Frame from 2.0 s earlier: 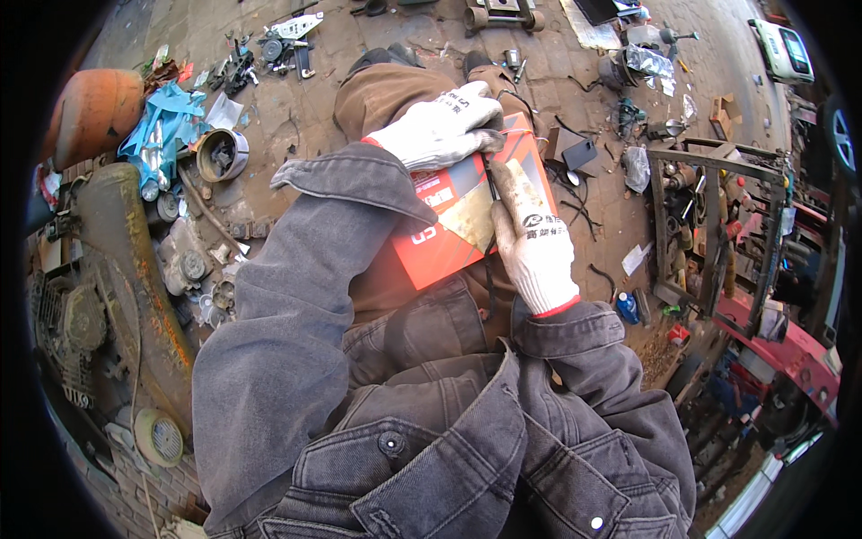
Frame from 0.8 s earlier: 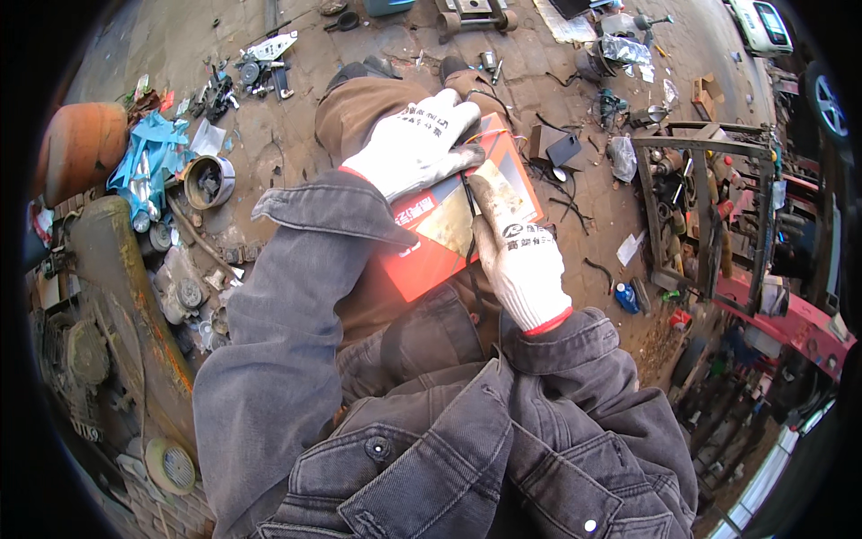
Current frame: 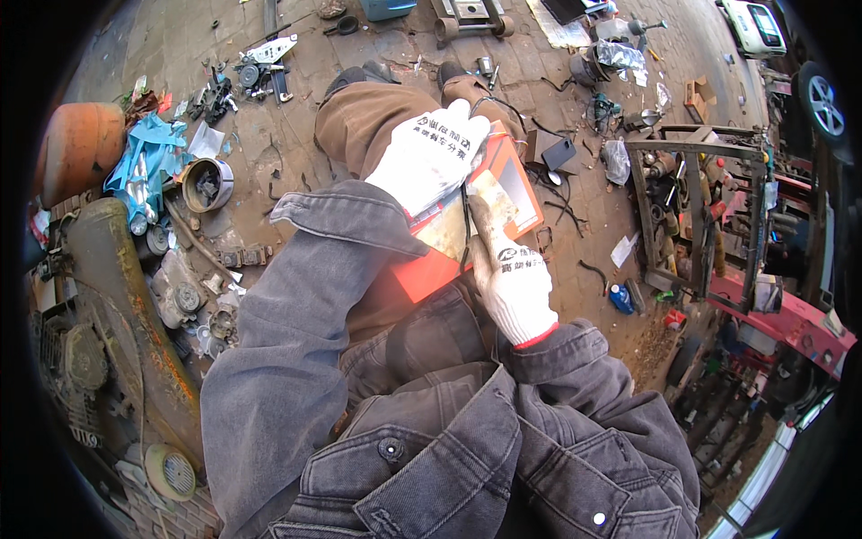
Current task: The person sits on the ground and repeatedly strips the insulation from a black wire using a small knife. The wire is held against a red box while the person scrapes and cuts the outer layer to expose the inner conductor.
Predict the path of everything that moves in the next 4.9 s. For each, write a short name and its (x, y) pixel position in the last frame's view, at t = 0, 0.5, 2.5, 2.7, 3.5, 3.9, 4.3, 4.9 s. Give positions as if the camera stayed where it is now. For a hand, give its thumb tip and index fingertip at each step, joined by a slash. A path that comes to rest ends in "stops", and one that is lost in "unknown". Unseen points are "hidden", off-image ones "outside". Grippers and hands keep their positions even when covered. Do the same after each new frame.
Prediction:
black wire with colored inner leads: (463, 191) (466, 183) (461, 190) (455, 184) (454, 190) (452, 190) (447, 187) (445, 186)
small dark knife: (471, 213) (475, 202) (469, 208) (466, 207) (477, 211) (474, 211) (457, 229) (455, 210)
stained yellowish sheet: (466, 218) (466, 212) (470, 210) (472, 208) (472, 207) stops
left hand: (475, 151)/(472, 135) (470, 140)/(468, 112) (467, 137)/(455, 123) (469, 147)/(449, 111) (464, 165)/(436, 139) (458, 167)/(433, 146) (450, 166)/(428, 133) (448, 168)/(427, 135)
right hand: (475, 245)/(475, 200) (482, 228)/(477, 188) (467, 234)/(475, 191) (470, 240)/(479, 215) (475, 242)/(483, 202) (470, 241)/(481, 196) (456, 247)/(461, 225) (457, 247)/(467, 207)

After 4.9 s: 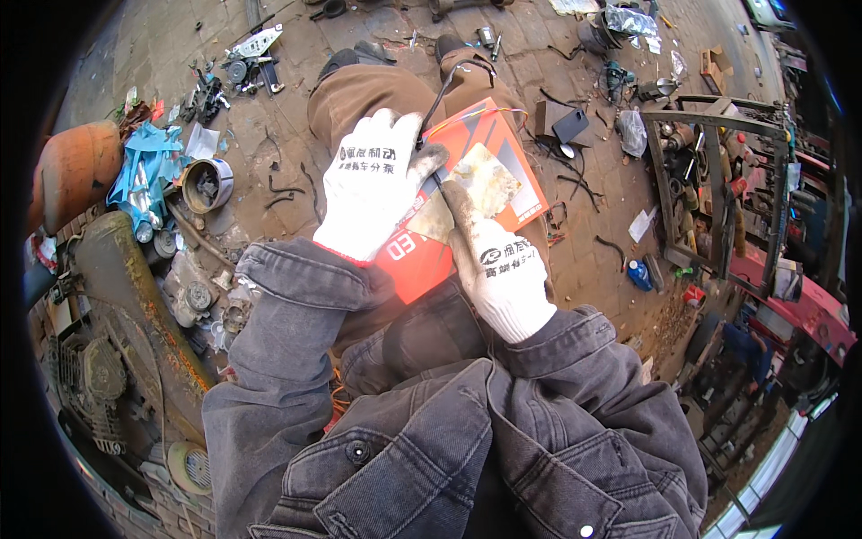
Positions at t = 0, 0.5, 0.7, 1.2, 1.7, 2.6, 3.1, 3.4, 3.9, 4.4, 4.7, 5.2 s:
black wire with colored inner leads: (435, 175) (430, 167) (431, 169) (425, 165) (422, 150) (462, 145) (432, 157) (441, 191) (460, 169) (450, 169) (438, 161) (443, 176)
small dark knife: (447, 202) (444, 201) (464, 199) (468, 177) (478, 125) (536, 231) (521, 192) (511, 175) (526, 215) (483, 198) (468, 193) (518, 183)
left hand: (436, 156)/(412, 121) (429, 149)/(405, 117) (432, 155)/(409, 118) (428, 143)/(416, 123) (412, 114)/(426, 113) (417, 46)/(441, 64) (330, 87)/(292, 67) (433, 176)/(448, 159) (448, 161)/(452, 150) (432, 182)/(423, 152) (429, 157)/(416, 152) (433, 152)/(428, 148)
right hand: (451, 242)/(460, 198) (467, 241)/(457, 183) (468, 235)/(471, 183) (464, 221)/(473, 174) (465, 159)/(471, 135) (497, 246)/(497, 253) (497, 211)/(487, 194) (497, 187)/(491, 158) (491, 233)/(474, 224) (462, 216)/(453, 182) (453, 219)/(455, 159) (522, 210)/(502, 192)

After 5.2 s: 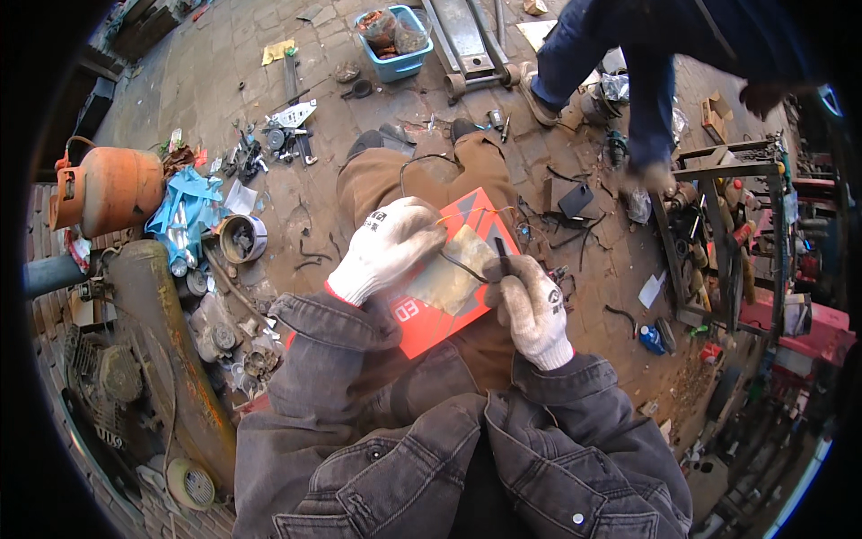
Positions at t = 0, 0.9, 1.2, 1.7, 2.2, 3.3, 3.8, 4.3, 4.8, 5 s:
small dark knife: (504, 259) (469, 256) (463, 261) (450, 258) stops
left hand: (436, 233)/(434, 230) (439, 230)/(433, 211) stops
right hand: (506, 281)/(492, 267) (481, 278)/(475, 252) (475, 285)/(474, 262) (467, 285)/(459, 256) (474, 301)/(461, 249) (471, 286)/(462, 255) (474, 282)/(474, 259) (469, 288)/(465, 266) (471, 279)/(468, 255) (469, 282)/(464, 256)

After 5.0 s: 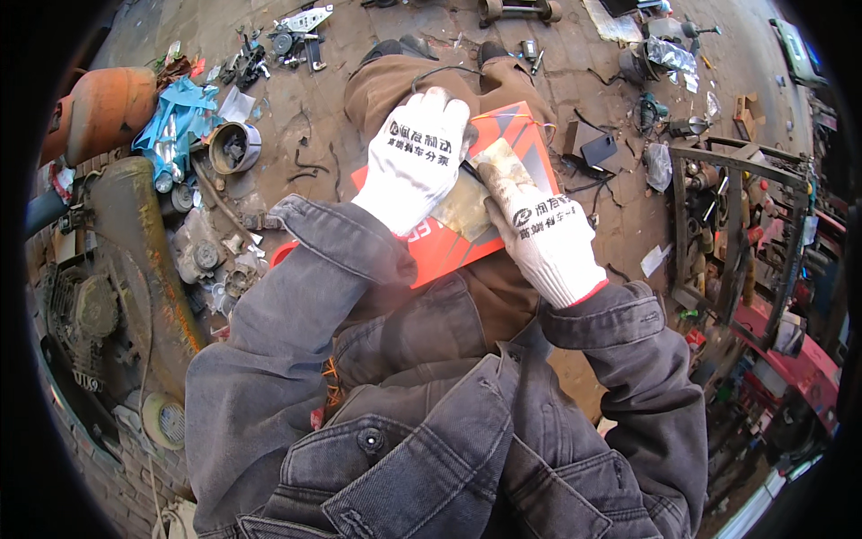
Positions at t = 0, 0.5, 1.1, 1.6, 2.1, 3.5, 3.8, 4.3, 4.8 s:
black wire with colored inner leads: (463, 164) (464, 163) (459, 165) (459, 165) (459, 169) (460, 173) (459, 177) (455, 184) (458, 178)
small dark knife: (478, 178) (479, 177) (473, 178) (472, 178) (472, 183) (469, 189) (467, 194) (478, 239) (508, 167)
stained yellowish sheet: (478, 190) (478, 190) (478, 190) (478, 190) (478, 190) (478, 190) (479, 192) (467, 223) (460, 205)
left hand: (459, 140)/(459, 116) (453, 139)/(462, 112) (456, 143)/(454, 126) (454, 142)/(457, 119) (450, 143)/(455, 125) (451, 144)/(449, 127) (452, 141)/(450, 126) (449, 134)/(442, 118) (464, 139)/(452, 119)
right hand: (491, 208)/(490, 176) (496, 207)/(495, 173) (498, 210)/(492, 186) (492, 213)/(484, 182) (486, 211)/(489, 188) (481, 221)/(491, 207) (481, 227)/(492, 217) (479, 256)/(474, 217) (511, 201)/(510, 159)

